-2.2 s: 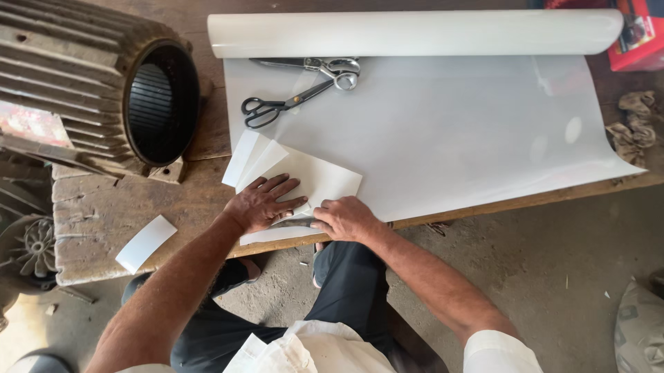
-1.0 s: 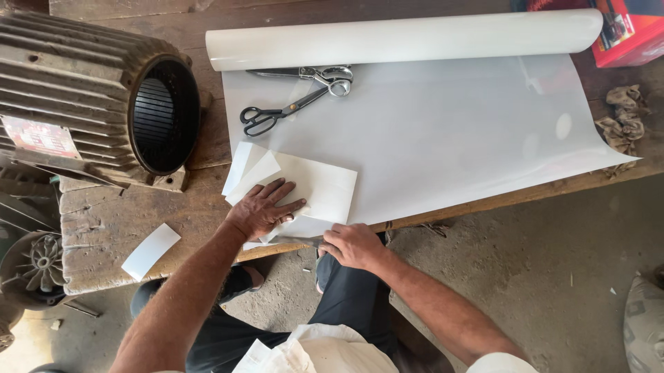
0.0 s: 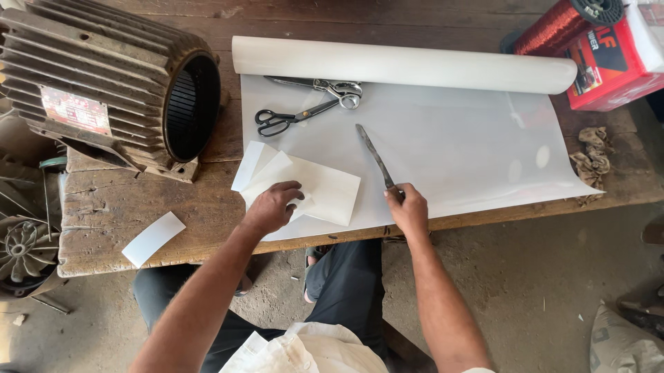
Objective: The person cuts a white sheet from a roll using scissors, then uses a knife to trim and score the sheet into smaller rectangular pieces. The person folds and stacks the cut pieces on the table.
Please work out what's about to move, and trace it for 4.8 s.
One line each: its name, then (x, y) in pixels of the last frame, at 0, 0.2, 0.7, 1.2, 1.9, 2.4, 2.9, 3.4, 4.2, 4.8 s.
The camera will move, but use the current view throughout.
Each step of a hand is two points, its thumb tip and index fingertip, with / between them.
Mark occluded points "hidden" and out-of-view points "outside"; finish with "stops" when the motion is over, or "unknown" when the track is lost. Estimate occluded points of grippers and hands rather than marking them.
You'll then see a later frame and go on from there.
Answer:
knife with wooden handle: (381, 166) (371, 152) (378, 160) stops
silver-handled scissors: (322, 85) (322, 85) (322, 85) (322, 85) (322, 85) (322, 85) (325, 79) (336, 92) (317, 244) (319, 250)
folded square white sheet: (270, 176) (255, 166) (255, 166) (255, 166) (280, 169) (281, 173) (281, 177) (276, 178) (279, 179) (283, 177)
narrow white paper strip: (301, 205) (295, 197) (281, 211) (270, 214) (105, 231) (68, 285) stops
left hand: (295, 207)/(300, 199) (287, 204)/(289, 195) (285, 239)/(267, 218) (259, 241)/(253, 239) (264, 219)/(266, 216) (288, 196)/(293, 201) (291, 198)/(289, 196) (288, 199)/(289, 195) (297, 196)/(299, 195) (299, 196)/(301, 194)
right hand: (385, 193)/(396, 188) (358, 196)/(371, 183) (295, 180)/(297, 183) (269, 183)/(273, 185) (304, 181)/(306, 184) (308, 178)/(307, 180) (361, 100)/(354, 87) (358, 116)/(363, 108) (316, 267)/(315, 274) (324, 270)/(320, 280)

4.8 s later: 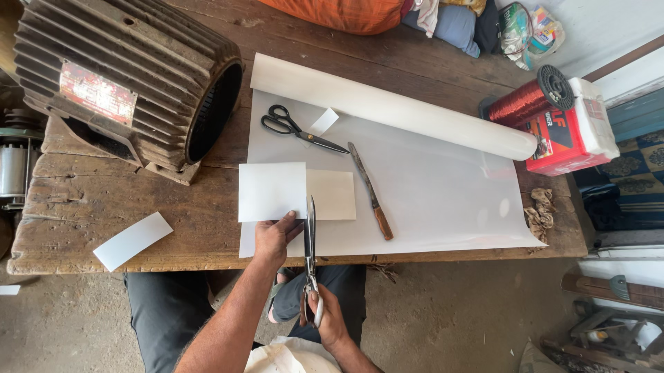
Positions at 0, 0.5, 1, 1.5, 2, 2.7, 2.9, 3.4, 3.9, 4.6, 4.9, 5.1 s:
silver-handled scissors: (310, 267) (308, 264) (308, 261) (309, 261) (310, 260) (310, 250) (310, 249) (312, 234) (312, 228) (403, 189) (451, 188) (451, 188)
folded square white sheet: (273, 192) (271, 194) (270, 194) (269, 194) (270, 194) (271, 195) (271, 194) (272, 195) (273, 196) (256, 189) (242, 195) (237, 219)
long rectangular white sheet: (331, 195) (331, 195) (331, 195) (331, 195) (331, 195) (331, 195) (331, 195) (331, 195) (331, 195) (331, 195) (331, 195) (302, 204)
left hand: (292, 212)/(293, 211) (291, 213)/(292, 213) (292, 213)/(291, 212) (292, 213)/(291, 213) (291, 213)/(291, 213) (293, 216)/(292, 214) (292, 215)/(291, 213) (292, 215)/(292, 213) (293, 217)/(294, 217) (258, 214)/(260, 217) (231, 228)/(245, 225) (219, 246)/(241, 239)
right hand: (311, 287)/(304, 298) (308, 283)/(303, 297) (308, 281)/(302, 295) (309, 282)/(301, 295) (308, 284)/(304, 297) (308, 275)/(303, 289) (306, 274)/(302, 289) (307, 259)/(303, 272) (312, 251)/(306, 265) (397, 211)/(405, 211) (322, 215)/(340, 183) (315, 209)/(319, 195)

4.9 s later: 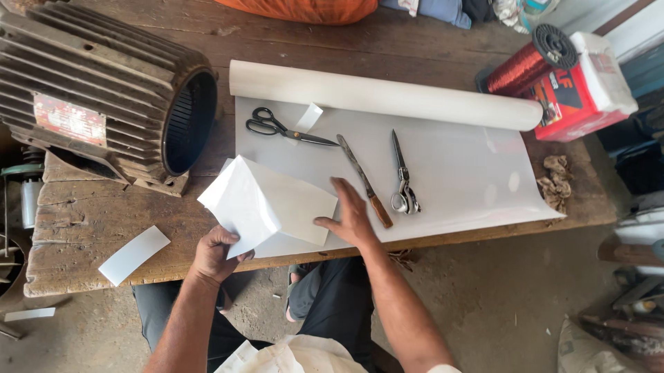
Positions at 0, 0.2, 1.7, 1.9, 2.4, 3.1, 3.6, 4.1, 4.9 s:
knife with wooden handle: (365, 181) (365, 181) (407, 170) (412, 162) (418, 175) stops
folded square white sheet: (241, 205) (238, 229) (262, 215) (263, 213) (283, 206) (245, 183) (284, 191) (305, 205) (300, 234)
long rectangular white sheet: (298, 207) (289, 209) (296, 158) (296, 158) (296, 158) (296, 158) (248, 244) (256, 199) (306, 182)
wide white paper strip: (134, 255) (134, 255) (134, 255) (134, 255) (134, 255) (134, 255) (134, 255) (134, 255) (141, 243)
left hand: (232, 238)/(246, 234) (223, 256)/(244, 248) (219, 226)/(220, 213) (227, 219)/(229, 204) (252, 207)/(265, 197) (207, 202)/(202, 180) (253, 197)/(263, 186) (279, 207)/(281, 214) (159, 264)/(135, 236)
right hand: (321, 217)/(336, 184) (314, 212)/(317, 197) (417, 195)/(428, 197) (399, 189)/(416, 176) (308, 218)/(323, 192) (302, 225)/(304, 221) (242, 287)/(244, 265) (290, 282)/(287, 278) (311, 252)/(313, 243)

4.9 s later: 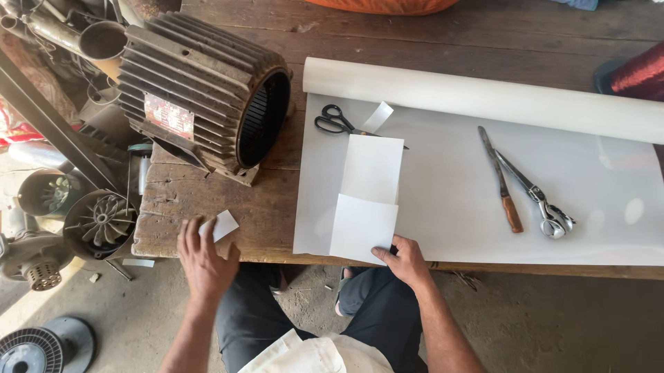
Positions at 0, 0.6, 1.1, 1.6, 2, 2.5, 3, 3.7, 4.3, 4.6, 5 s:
folded square white sheet: (363, 229) (354, 220) (356, 223) (363, 231) (358, 225) (357, 225) (358, 224) (359, 228) (412, 222) (437, 229) (359, 211)
long rectangular white sheet: (371, 176) (368, 168) (374, 168) (387, 177) (376, 170) (375, 171) (377, 170) (376, 170) (445, 167) (468, 174) (379, 165)
wide white paper strip: (219, 226) (226, 210) (350, 92) (398, 113) (394, 76) (403, 77) (431, 73) (285, 97) (163, 118) (195, 206) (190, 236)
small translucent white strip: (378, 117) (378, 117) (378, 117) (386, 112) (393, 107) (420, 108) (432, 158) stops
left hand: (234, 244)/(216, 218) (220, 211)/(216, 214) (346, 108)/(339, 66) (393, 127)/(389, 107) (398, 99)/(390, 82) (410, 93)/(408, 82) (431, 78)/(422, 65) outside (170, 119)/(172, 119) (191, 204)/(192, 206) (173, 220)/(168, 213)
right hand: (372, 249)/(375, 240) (363, 240)/(365, 233) (369, 238)/(373, 242) (372, 243)/(386, 255) (373, 241)/(386, 251) (374, 241)/(385, 252) (376, 240)/(387, 250) (377, 242)/(390, 253) (420, 241)/(425, 237) (440, 250)/(447, 248) (365, 235)/(364, 233)

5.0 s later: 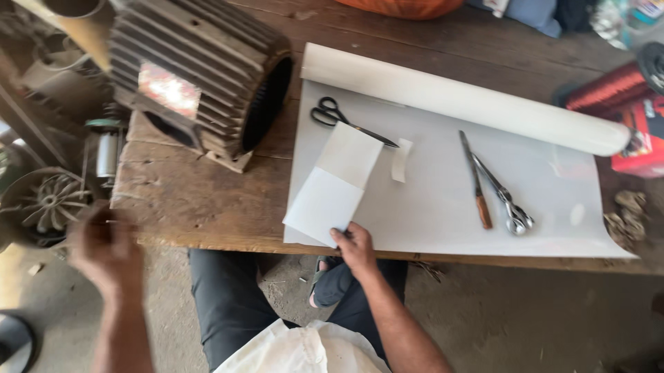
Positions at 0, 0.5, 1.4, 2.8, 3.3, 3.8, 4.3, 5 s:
knife with wooden handle: (475, 180) (475, 180) (451, 184) (425, 212) (421, 212) (418, 208) (450, 195) (440, 198)
folded square white sheet: (325, 207) (300, 201) (356, 197) (362, 181) (363, 181) (363, 183) (351, 195) (341, 194)
long rectangular white sheet: (347, 161) (331, 166) (348, 162) (311, 152) (311, 150) (308, 151) (335, 155) (328, 157)
wide white paper strip: (133, 237) (124, 274) stops
left hand: (118, 217)/(113, 209) (311, 240)/(280, 196) (349, 222)/(349, 200) (339, 187)/(352, 175) (341, 187)/(352, 176) (359, 201)/(346, 175) (325, 229)/(331, 190) (315, 228)/(312, 203)
right hand: (331, 231)/(330, 229) (329, 239)/(326, 225) (449, 207)/(461, 197) (371, 203)/(378, 203) (374, 208)/(368, 200) (362, 237)/(356, 235) (428, 208)/(438, 187) (441, 213)/(450, 212)

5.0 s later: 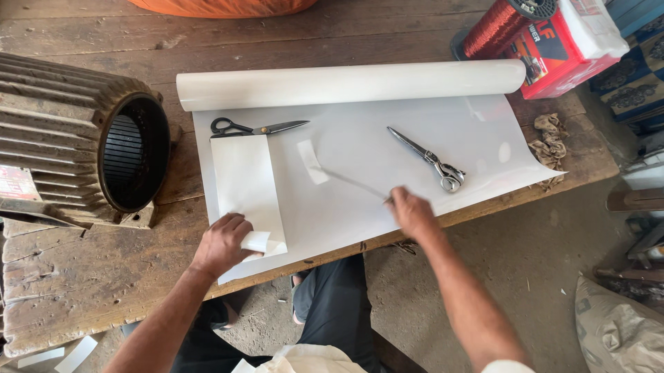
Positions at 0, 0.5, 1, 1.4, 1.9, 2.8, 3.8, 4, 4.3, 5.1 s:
knife with wooden handle: (373, 192) (335, 269) (339, 273) (333, 275) (312, 277) (213, 329) (340, 187) (337, 181) (330, 182) (330, 197)
folded square white sheet: (252, 223) (253, 236) (266, 228) (270, 222) (269, 224) (263, 221) (260, 255) (260, 255) (260, 255) (189, 322)
long rectangular white sheet: (244, 181) (251, 186) (262, 184) (268, 182) (270, 181) (264, 179) (253, 185) (253, 185) (253, 185) (231, 209)
left hand: (261, 253)/(251, 229) (267, 253)/(281, 212) (283, 262)/(291, 240) (282, 259)/(292, 240) (280, 260)/(294, 240) (282, 255)/(294, 235) (226, 274)/(201, 237) (256, 260)/(240, 213) (290, 271)/(291, 216) (207, 300)/(213, 283)
right hand: (388, 202)/(396, 198) (345, 274)/(352, 268) (348, 282)/(360, 278) (342, 287)/(353, 283) (314, 284)/(326, 281) (223, 336)/(238, 321) (352, 204)/(362, 202) (346, 201)/(356, 198) (332, 211)/(346, 193) (263, 203)/(267, 201)

